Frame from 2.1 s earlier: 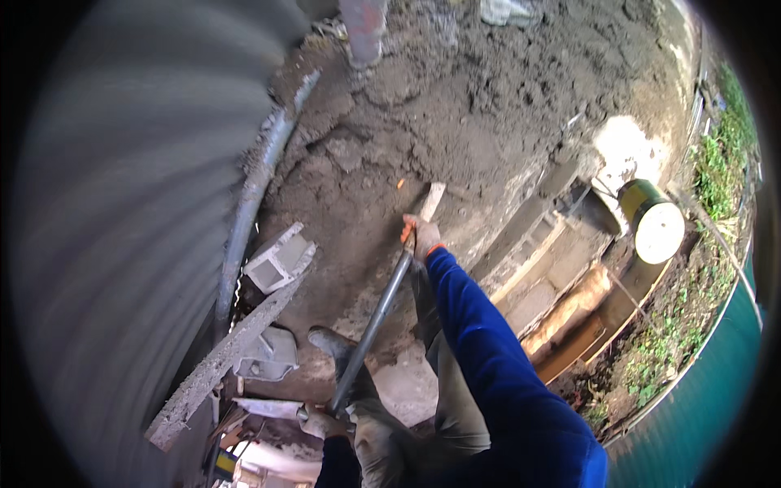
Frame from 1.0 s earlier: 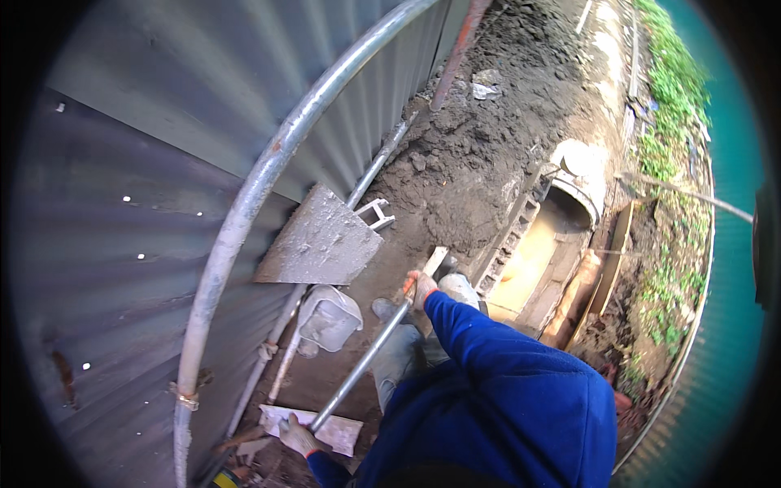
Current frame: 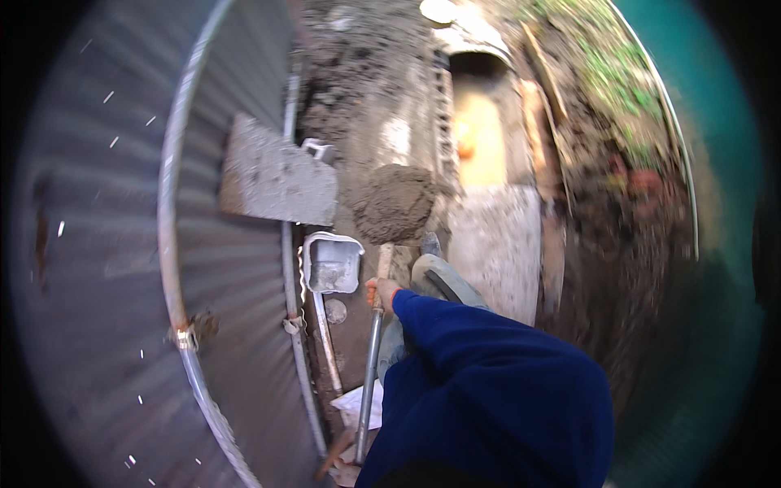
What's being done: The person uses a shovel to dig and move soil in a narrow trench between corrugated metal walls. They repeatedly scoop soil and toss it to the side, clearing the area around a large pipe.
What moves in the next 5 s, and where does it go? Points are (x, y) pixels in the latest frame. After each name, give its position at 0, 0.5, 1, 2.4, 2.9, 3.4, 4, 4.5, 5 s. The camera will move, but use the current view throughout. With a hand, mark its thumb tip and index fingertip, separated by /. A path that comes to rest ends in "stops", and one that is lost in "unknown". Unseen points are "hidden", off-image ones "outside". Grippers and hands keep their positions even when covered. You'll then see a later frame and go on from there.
metal-handled shovel: (377, 323) (421, 336) (539, 300) (404, 269) (355, 158) (375, 105) (378, 151) (384, 123) (392, 87)
left hand: (324, 444)/(330, 447) (295, 425)/(297, 433) (471, 321)/(470, 324) (359, 300)/(345, 295) (330, 209)/(324, 212) (373, 136)/(371, 139) (379, 206)/(380, 203) (393, 166)/(392, 163) (396, 130)/(396, 129)
right hand: (368, 280)/(369, 286) (434, 303)/(433, 307) (562, 279)/(560, 284) (400, 247)/(402, 248) (342, 188)/(343, 192) (390, 132)/(389, 133) (388, 206)/(387, 183) (397, 167)/(398, 146) (405, 130)/(402, 116)

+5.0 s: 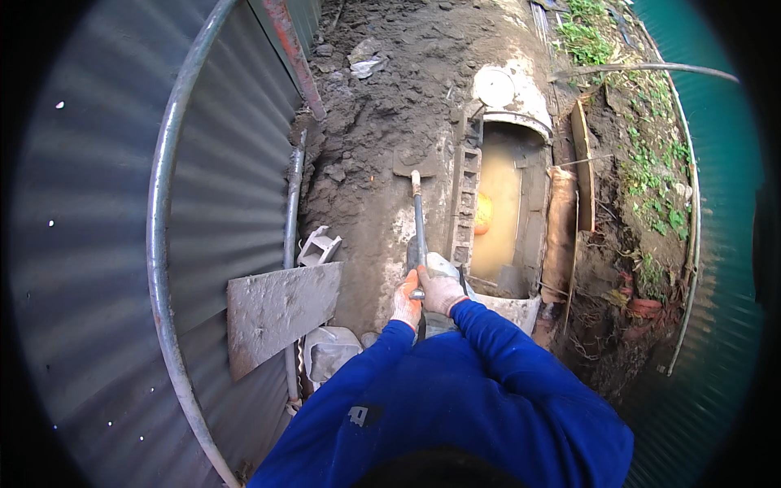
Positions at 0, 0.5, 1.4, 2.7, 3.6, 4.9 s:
metal-handled shovel: (419, 220) (419, 234) (425, 190) (385, 281) (382, 314) (378, 207)
left hand: (414, 284)/(413, 273) (418, 290)/(418, 280) (437, 245)/(436, 236) (392, 347)/(389, 346) (384, 386)/(386, 379) (377, 272)/(373, 263)
right hand: (424, 296)/(424, 270) (426, 304)/(429, 284) (439, 256)/(444, 233) (405, 357)/(400, 336) (397, 397)/(393, 375) (391, 279)/(394, 269)

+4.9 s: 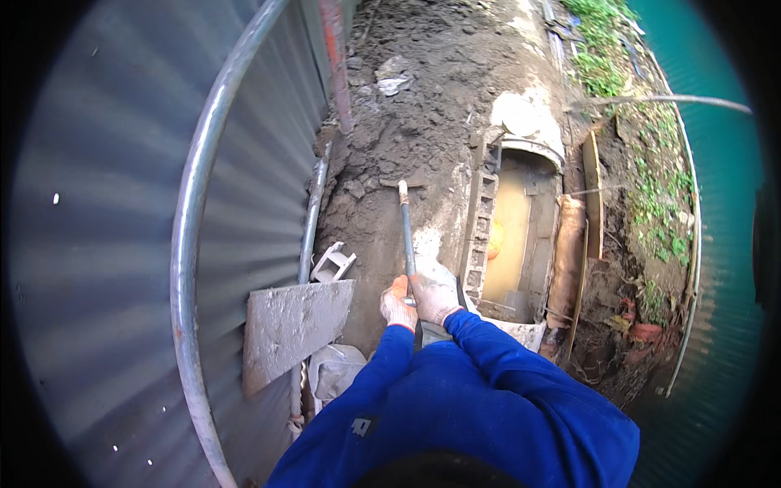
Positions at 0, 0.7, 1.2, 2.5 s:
metal-handled shovel: (406, 227) (414, 200) (403, 191) (389, 177)
left hand: (401, 293)/(397, 283) (400, 248)/(392, 242) (387, 215)/(381, 209) (366, 212)/(362, 212)
right hand: (416, 300)/(419, 290) (422, 255)/(424, 235) (406, 233)/(413, 222) (383, 229)/(390, 211)

